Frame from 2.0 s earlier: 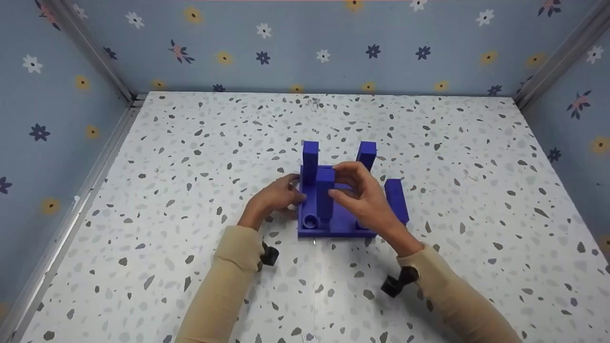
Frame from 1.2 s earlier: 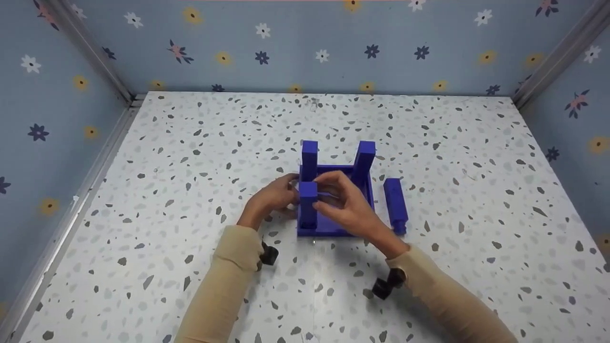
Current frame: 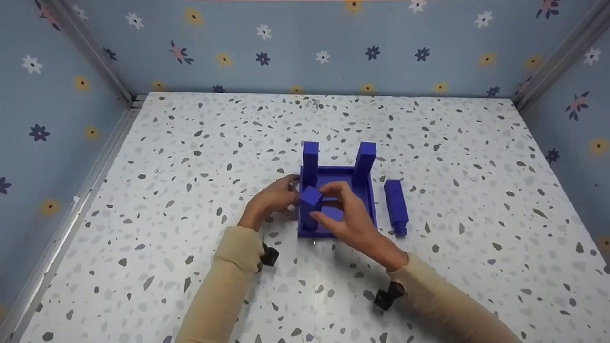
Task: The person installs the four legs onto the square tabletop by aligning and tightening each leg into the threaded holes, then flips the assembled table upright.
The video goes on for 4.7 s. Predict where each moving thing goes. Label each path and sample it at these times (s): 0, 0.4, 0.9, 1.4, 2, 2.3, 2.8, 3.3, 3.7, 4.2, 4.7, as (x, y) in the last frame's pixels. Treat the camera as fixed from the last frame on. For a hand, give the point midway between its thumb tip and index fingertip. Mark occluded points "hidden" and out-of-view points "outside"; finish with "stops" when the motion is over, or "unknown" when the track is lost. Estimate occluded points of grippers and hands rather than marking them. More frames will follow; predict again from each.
right hand: (309, 198) (311, 194) (303, 187) (303, 188) (305, 192) (305, 194) (305, 193) (306, 187) (302, 188) (302, 190) (302, 194)

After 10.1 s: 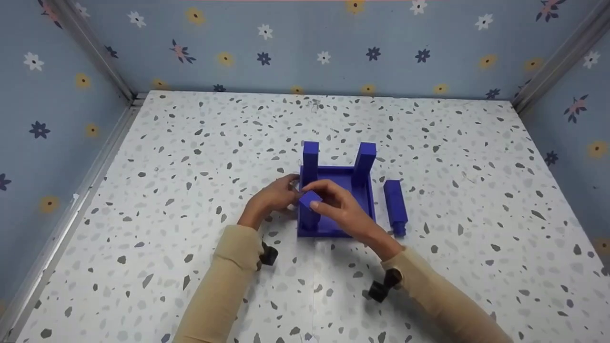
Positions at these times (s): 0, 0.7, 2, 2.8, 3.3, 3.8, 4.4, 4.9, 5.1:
right hand: (300, 192) (302, 195) (302, 196) (302, 196) (314, 195) (343, 184) (372, 178) (385, 178) (390, 179)

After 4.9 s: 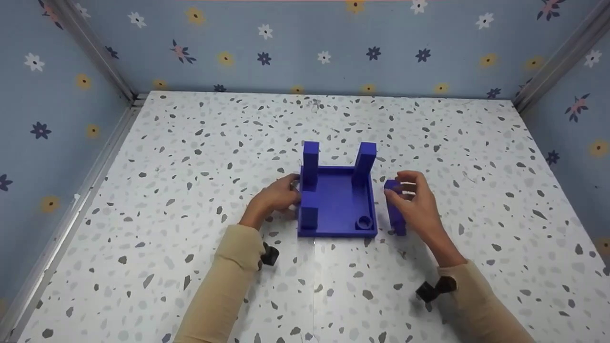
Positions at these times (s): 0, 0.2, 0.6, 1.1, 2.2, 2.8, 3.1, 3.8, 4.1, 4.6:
blue square table leg: (396, 206) (396, 206) (396, 206) (397, 207) (400, 205) (397, 199) (397, 196) (391, 192) (387, 193) (377, 196)

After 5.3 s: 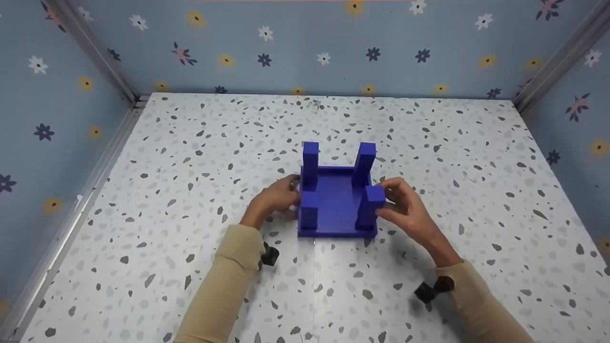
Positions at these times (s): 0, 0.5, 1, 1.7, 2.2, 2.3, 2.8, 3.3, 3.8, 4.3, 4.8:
right hand: (370, 195) (371, 199) (370, 200) (369, 178) (364, 180) (365, 182) (369, 191) (370, 191) (369, 191) (363, 180) (369, 184)

